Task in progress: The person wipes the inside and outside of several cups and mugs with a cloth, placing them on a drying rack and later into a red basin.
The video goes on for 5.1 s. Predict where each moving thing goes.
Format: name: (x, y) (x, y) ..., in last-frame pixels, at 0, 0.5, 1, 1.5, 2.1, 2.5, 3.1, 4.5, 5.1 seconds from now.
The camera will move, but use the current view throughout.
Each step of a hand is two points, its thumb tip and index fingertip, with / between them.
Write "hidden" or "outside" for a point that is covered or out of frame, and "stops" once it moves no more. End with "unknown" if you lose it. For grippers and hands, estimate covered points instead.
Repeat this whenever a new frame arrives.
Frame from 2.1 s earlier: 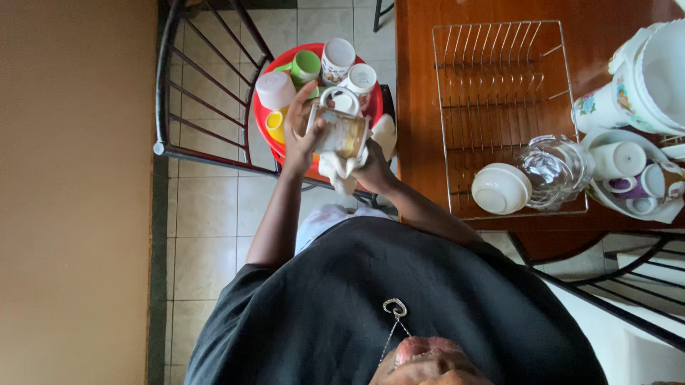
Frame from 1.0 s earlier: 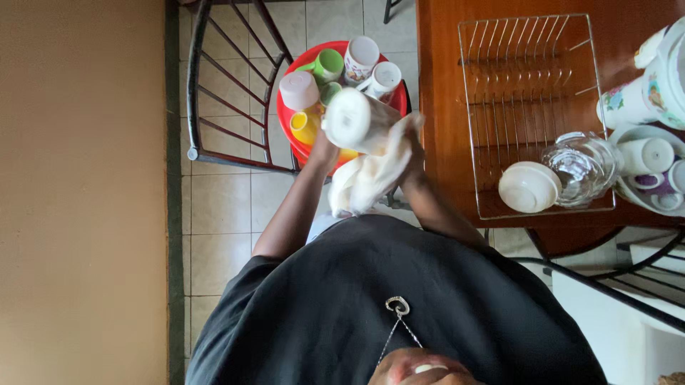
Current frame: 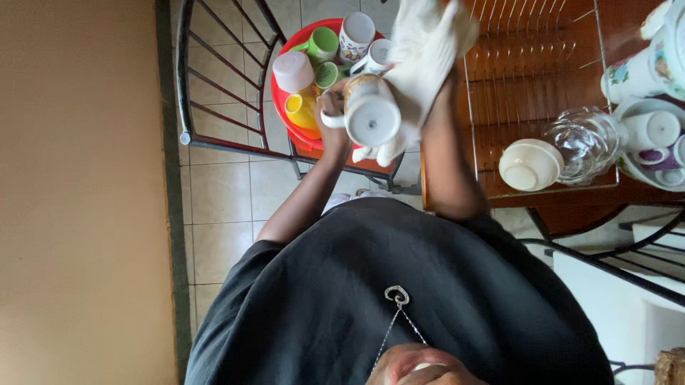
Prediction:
orange patterned mug: (369, 109) (369, 101) (400, 108) (439, 72) (545, 64) (551, 66) (592, 74) stops
white drying cloth: (422, 66) (409, 87) (383, 160) (418, 154) (451, 140) (459, 137) (455, 131) (399, 113) (396, 113)
left hand: (336, 93)/(346, 83) (357, 98)/(369, 92) (368, 117)/(376, 114) (409, 100)/(410, 101) (505, 75)/(513, 60) (513, 80)/(517, 70) (450, 102)/(458, 97) (365, 82)/(356, 61) (352, 78)/(356, 65)
right hand: (421, 53)/(414, 43) (414, 77)/(396, 67) (435, 115)/(433, 107) (426, 132)/(440, 126) (500, 108)/(512, 94) (495, 103)/(519, 84) (488, 100)/(504, 74) (422, 83)/(427, 77) (415, 77)/(414, 71)

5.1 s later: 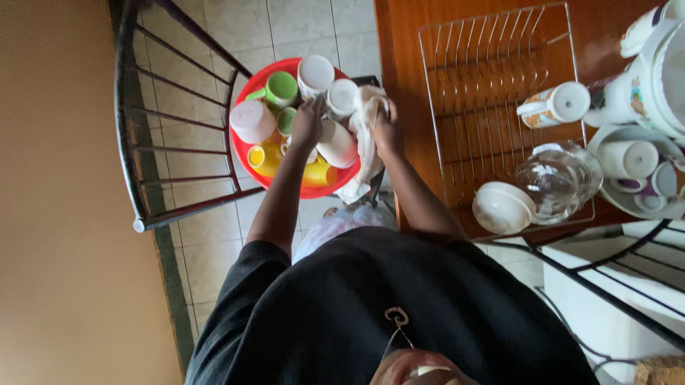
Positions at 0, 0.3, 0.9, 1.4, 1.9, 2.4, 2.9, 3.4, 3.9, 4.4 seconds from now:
white mug with floral print: (341, 98) (340, 101) hidden hidden (336, 184) (336, 174) (288, 156) (301, 142) (333, 168) (301, 160)
white drying cloth: (367, 139) (367, 141) (332, 140) (350, 177) (370, 176) (356, 170) (359, 164) (336, 148) (365, 184) (394, 125)
left hand: (319, 109)/(323, 95) (321, 111)/(323, 101) (329, 156)/(327, 150) (346, 182)/(337, 177) (354, 185)/(342, 176) (335, 154)/(334, 162) (274, 144)/(291, 143) (285, 136)/(299, 127) (325, 154)/(323, 151) (311, 133)/(319, 138)
right hand: (383, 103)/(382, 97) (385, 103)/(381, 97) (345, 136)/(339, 112) (348, 150)/(332, 141) (370, 131)/(360, 131) (385, 123)/(353, 116) (389, 129)/(365, 119) (322, 162)/(330, 137) (383, 128)/(370, 130) (400, 131)/(395, 114)

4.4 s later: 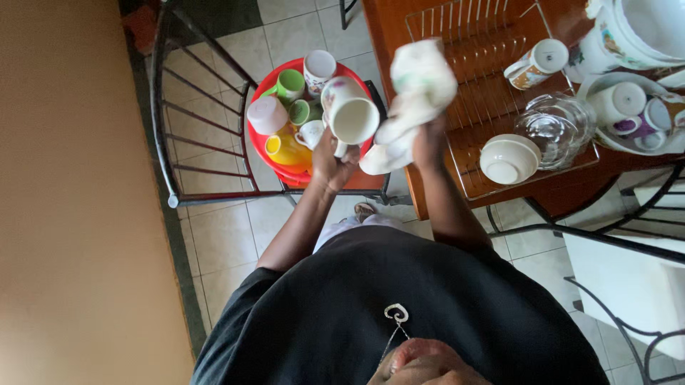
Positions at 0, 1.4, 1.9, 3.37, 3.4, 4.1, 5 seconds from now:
white mug with floral print: (349, 112) (374, 101) (382, 105) (371, 119) (371, 118) (388, 116) (383, 122)
white drying cloth: (412, 102) (398, 87) (435, 114) (378, 173) (377, 172) (387, 190) (396, 177)
left hand: (335, 121)/(344, 124) (352, 118)/(362, 116) (354, 118)/(362, 106) (378, 114)/(370, 107) (380, 116)/(371, 107) (402, 124)/(389, 107) (395, 134)/(383, 118)
right hand: (419, 106)/(411, 92) (396, 144)/(386, 130) (399, 148)/(391, 137) (381, 161)/(375, 149) (381, 163)/(374, 148) (386, 164)/(383, 140) (390, 165)/(381, 145)

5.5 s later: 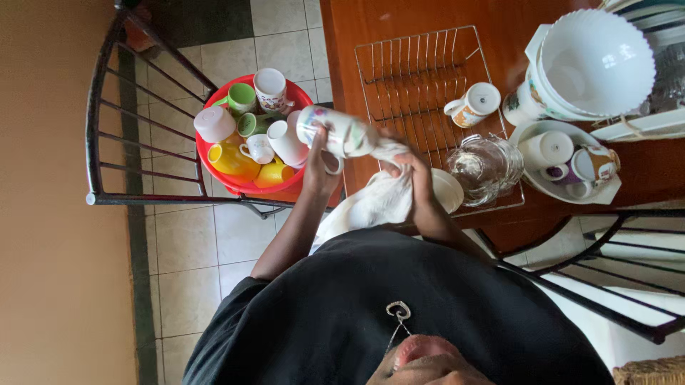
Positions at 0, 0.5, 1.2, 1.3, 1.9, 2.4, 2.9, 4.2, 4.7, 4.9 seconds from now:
orange patterned mug: (475, 105) (475, 105) (475, 105) (475, 105) (508, 116) (510, 101) (505, 98) stops
white mug with floral print: (335, 133) (340, 137) (443, 104) (467, 109) (475, 104) (480, 97) (477, 91) (422, 85) stops
plain white mug: (286, 143) (286, 143) (286, 143) (286, 143) (286, 143) (286, 143) (286, 143) (329, 146) (307, 121) (309, 120)
white drying cloth: (375, 198) (364, 160) (391, 189) (413, 178) (413, 178) (413, 178) (413, 178) (304, 186) (276, 143) (277, 130)
left hand: (323, 133)/(329, 123) (361, 156)/(338, 128) (442, 136)/(424, 96) (454, 138)/(443, 95) (465, 137)/(445, 98) (468, 133)/(461, 98) (459, 134)/(440, 98) (287, 160)/(291, 162) (271, 140)/(264, 118) (300, 140)/(272, 112)
right hand: (391, 171)/(380, 150) (373, 126)/(373, 115) (410, 174)/(427, 153) (430, 167)/(448, 149) (476, 134)/(476, 133) (469, 143)/(472, 139) (456, 130)/(471, 109) (314, 163)/(332, 124) (296, 133)/(305, 95) (287, 142)/(286, 106)

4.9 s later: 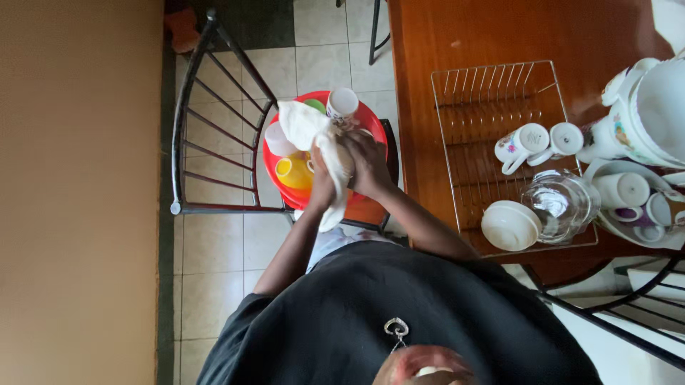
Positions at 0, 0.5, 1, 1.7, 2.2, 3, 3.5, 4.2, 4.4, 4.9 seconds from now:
plain white mug: (356, 143) (361, 141) (363, 130) (346, 164) (361, 134) (366, 158) (361, 165) (387, 172) (377, 166) (354, 172)
white drying cloth: (323, 152) (320, 170) (344, 175) (335, 204) (326, 149) (343, 187) (335, 182) (340, 178) (344, 186) (353, 216)
left hand: (346, 163)/(320, 134) (297, 149)/(307, 139) (333, 158)/(347, 150) (303, 144)/(323, 149) (347, 161)/(334, 147) (337, 176)/(345, 166) (335, 171)/(348, 162) (339, 190)/(332, 159) (336, 180)/(349, 168) (357, 190)/(364, 178)
right hand: (337, 167)/(342, 134) (365, 154)/(368, 120) (373, 138)/(379, 117) (349, 195)/(364, 138) (389, 131)/(366, 128) (376, 163)/(387, 133) (368, 175)/(381, 139) (405, 177)/(395, 151) (397, 168)/(391, 147) (370, 156)/(358, 157)

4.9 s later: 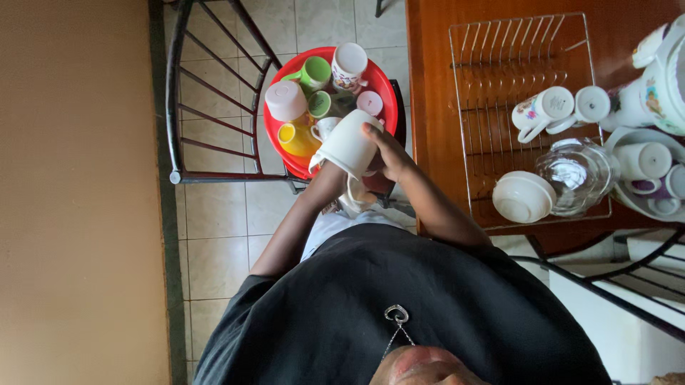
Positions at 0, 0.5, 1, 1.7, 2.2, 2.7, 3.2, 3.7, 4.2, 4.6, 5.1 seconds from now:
plain white mug: (351, 143) (349, 153) (351, 134) (377, 132) (363, 119) (340, 162) (328, 137) (434, 111) (459, 96) (459, 92) (465, 99)
white drying cloth: (349, 190) (323, 192) (346, 187) (345, 179) (326, 138) (312, 149) (311, 150) (390, 155) (408, 145) stops
left hand: (354, 163)/(361, 150) (342, 161)/(350, 146) (357, 153)/(362, 133) (335, 151)/(347, 138) (310, 117)/(325, 107) (323, 135)/(332, 117) (325, 117)/(329, 108) (410, 135)/(416, 96) (438, 105)/(451, 70) (436, 108)/(443, 72) (434, 108)/(440, 79)
right hand: (368, 127)/(355, 127) (370, 154)/(364, 123) (365, 129)/(367, 111) (406, 127)/(391, 101) (401, 109)/(380, 96) (329, 161)/(335, 120) (314, 159)/(329, 118) (421, 130)/(437, 119) (449, 126)/(458, 114) (458, 124)/(461, 107) (451, 135)/(458, 120)

